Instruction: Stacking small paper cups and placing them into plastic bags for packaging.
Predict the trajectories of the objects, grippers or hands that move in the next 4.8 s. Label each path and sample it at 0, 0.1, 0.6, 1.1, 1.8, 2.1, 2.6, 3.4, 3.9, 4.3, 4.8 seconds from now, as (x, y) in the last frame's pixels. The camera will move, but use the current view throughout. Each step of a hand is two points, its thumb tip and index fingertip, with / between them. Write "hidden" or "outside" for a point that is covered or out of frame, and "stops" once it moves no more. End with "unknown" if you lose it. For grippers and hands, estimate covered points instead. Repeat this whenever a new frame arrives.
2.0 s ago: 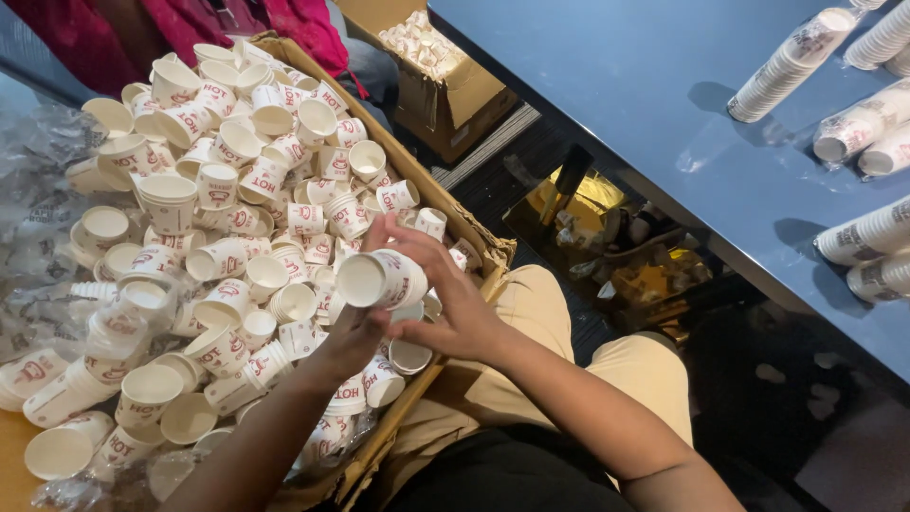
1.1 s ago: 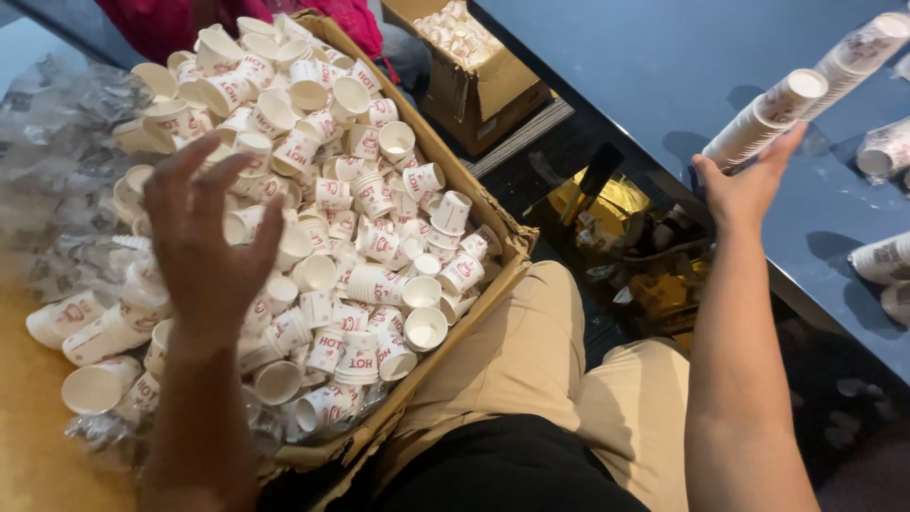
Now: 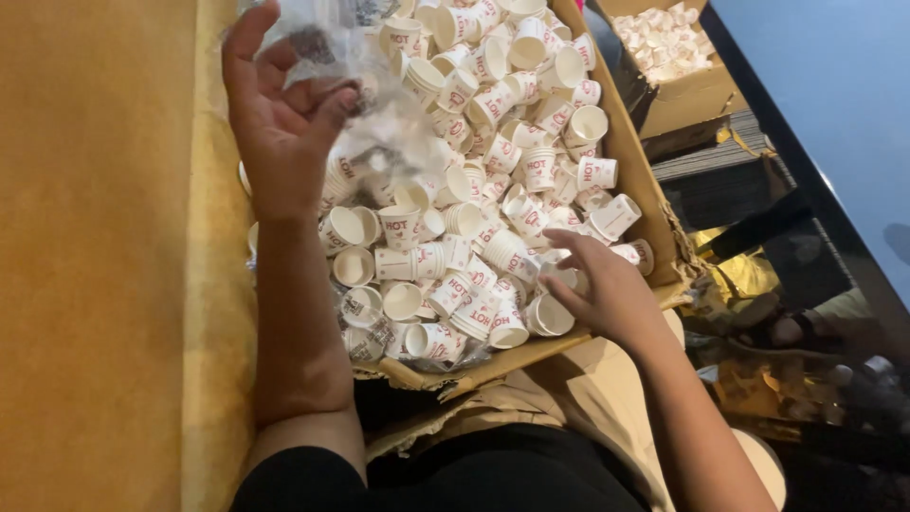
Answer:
clear plastic bag: (355, 92) (373, 72) (603, 230) (849, 437) outside outside outside outside outside (904, 319) outside
left hand: (345, 91)/(278, 26) (397, 115)/(309, 30) (617, 265)/(618, 160) (762, 179)/(774, 184) outside outside outside outside/(903, 261) (908, 241)/(886, 240) outside outside
right hand: (543, 282)/(549, 235) (533, 282)/(559, 211) (620, 263)/(637, 231) (819, 313)/(862, 281) outside outside outside outside outside outside outside

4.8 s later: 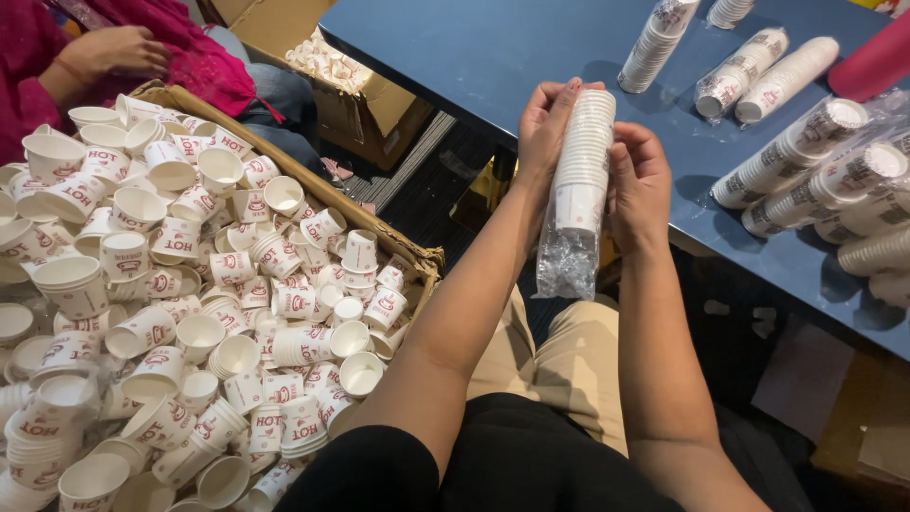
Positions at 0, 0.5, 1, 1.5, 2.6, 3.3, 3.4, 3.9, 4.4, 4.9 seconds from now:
tall stack of paper cups: (584, 162) (583, 173) (588, 191) (559, 204) (547, 246) (624, 177) (639, 166) (662, 116) (673, 74) hidden
clear plastic bag: (577, 196) (593, 203) (589, 217) (555, 214) (548, 240) (627, 179) (641, 166) (664, 113) (675, 72) hidden
left hand: (571, 84)/(574, 95) (571, 86)/(591, 100) (580, 91)/(595, 116) (597, 116)/(591, 138) (604, 124)/(596, 141) (570, 140)/(576, 141) (574, 143)/(580, 145) (555, 189)/(542, 176) (523, 341)/(516, 312) (45, 396)/outside
right hand: (620, 142)/(615, 134) (610, 131)/(609, 140) (624, 158)/(626, 158) (603, 170)/(608, 170) (599, 179)/(601, 180) (582, 195)/(612, 158) (580, 193)/(616, 161) (622, 153)/(662, 139) (602, 164)/(700, 115) (271, 282)/(257, 255)

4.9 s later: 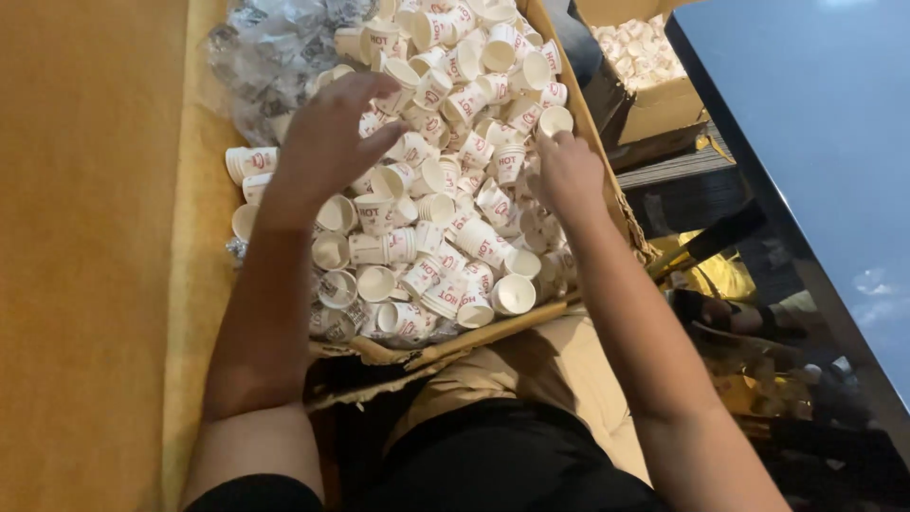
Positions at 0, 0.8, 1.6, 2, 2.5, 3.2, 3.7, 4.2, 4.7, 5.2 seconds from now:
short stack of paper cups: hidden hidden (537, 138) (534, 152) (506, 172) (513, 163) (529, 146) (509, 171) (516, 151) (523, 155)
left hand: (411, 136)/(398, 97) (470, 243)/(477, 217) (498, 158)/(496, 146) (470, 199)/(451, 186) (505, 184)/(494, 189) (480, 162)/(446, 159) (496, 172)/(493, 154) (487, 171)/(465, 163) (498, 153)/(491, 146) (495, 238)/(489, 213)
right hand: (533, 178)/(540, 152) (535, 131)/(535, 119) (517, 162)/(535, 113) (512, 170)/(530, 137) (487, 205)/(478, 135) (500, 191)/(513, 97) (509, 169)/(527, 92) (502, 198)/(502, 107) (498, 179)/(504, 106) (511, 176)/(524, 137)

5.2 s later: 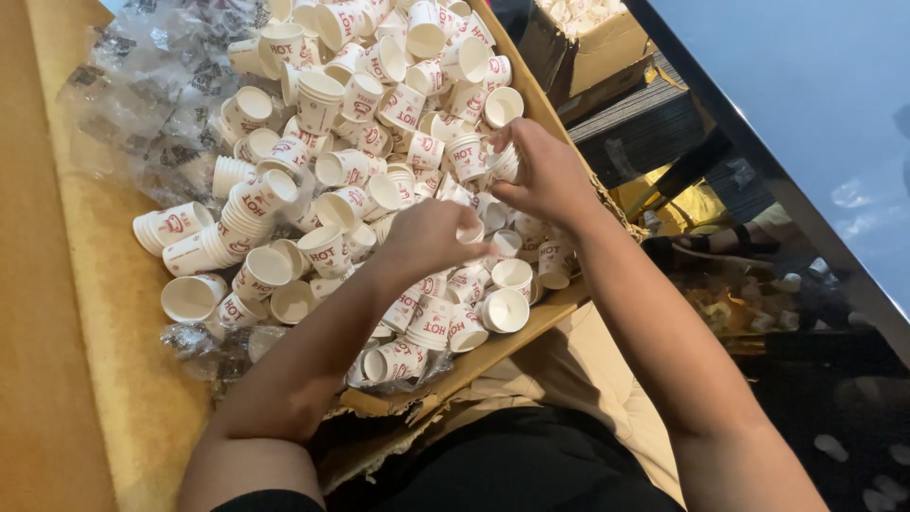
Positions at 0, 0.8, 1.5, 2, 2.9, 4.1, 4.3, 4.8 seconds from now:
short stack of paper cups: (505, 164) (490, 180) (505, 157) (498, 164) (503, 160) (503, 161) stops
white paper cup with red print: hidden hidden (476, 251) (452, 154) hidden hidden hidden hidden
left hand: (489, 253)/(475, 226) (462, 171)/(451, 169) (479, 295)/(460, 271) (456, 172)/(440, 177) (458, 236)/(452, 225) (462, 226)/(473, 209) (450, 208)/(464, 196) (436, 226)/(453, 210)
right hand: (494, 187)/(503, 145) (484, 213)/(473, 119) (497, 190)/(498, 128) (482, 196)/(490, 127) (493, 193)/(491, 126) (492, 190)/(498, 136) (491, 196)/(495, 143) (495, 200)/(494, 145)

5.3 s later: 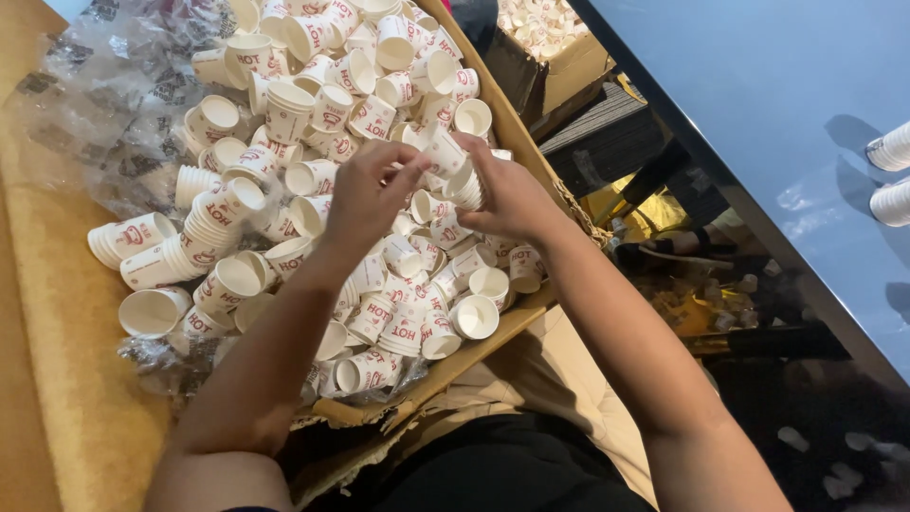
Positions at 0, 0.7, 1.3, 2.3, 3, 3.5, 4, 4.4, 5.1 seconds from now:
short stack of paper cups: (465, 183) (478, 176) (469, 184) (471, 184) (477, 167) (470, 181) (471, 168) (474, 177) (471, 187)
white paper cup with red print: hidden hidden hidden hidden (449, 202) (405, 174) hidden hidden hidden
left hand: (432, 171)/(421, 169) (449, 246)/(455, 233) (421, 193)/(439, 150) (438, 220)/(429, 208) (433, 234)/(445, 219) (441, 200)/(403, 191) (467, 198)/(441, 150) (455, 227)/(409, 218) (454, 185)/(456, 175)
right hand: (463, 217)/(454, 133) (472, 200)/(488, 153) (467, 220)/(459, 138) (471, 214)/(476, 158) (469, 194)/(483, 141) (469, 217)/(468, 161) (466, 205)/(462, 135) (467, 214)/(464, 145) (468, 224)/(445, 141)

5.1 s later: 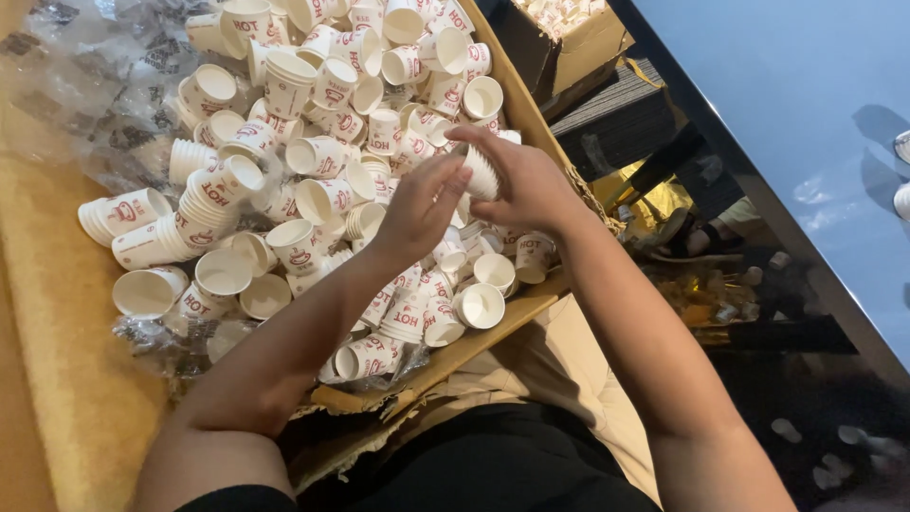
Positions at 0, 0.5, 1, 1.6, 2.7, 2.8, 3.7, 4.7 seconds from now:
short stack of paper cups: (481, 174) (486, 163) (463, 192) (474, 174) (477, 173) (476, 173) (483, 162) (488, 146)
white paper cup with red print: hidden (432, 198) (436, 170) hidden hidden hidden hidden hidden
white paper cup with red print: hidden hidden hidden hidden (435, 164) (430, 141) hidden hidden
left hand: (464, 171)/(466, 161) (443, 177)/(440, 172) (428, 148)/(416, 143) (457, 172)/(446, 159) (430, 167)/(433, 156) (425, 154)/(421, 136) (448, 198)/(453, 186) (471, 265)/(476, 230)
right hand: (476, 211)/(455, 124) (483, 207)/(479, 135) (474, 232)/(443, 131) (479, 222)/(455, 129) (483, 217)/(472, 136) (481, 218)/(468, 121) (479, 202)/(478, 124) (487, 188)/(487, 104)

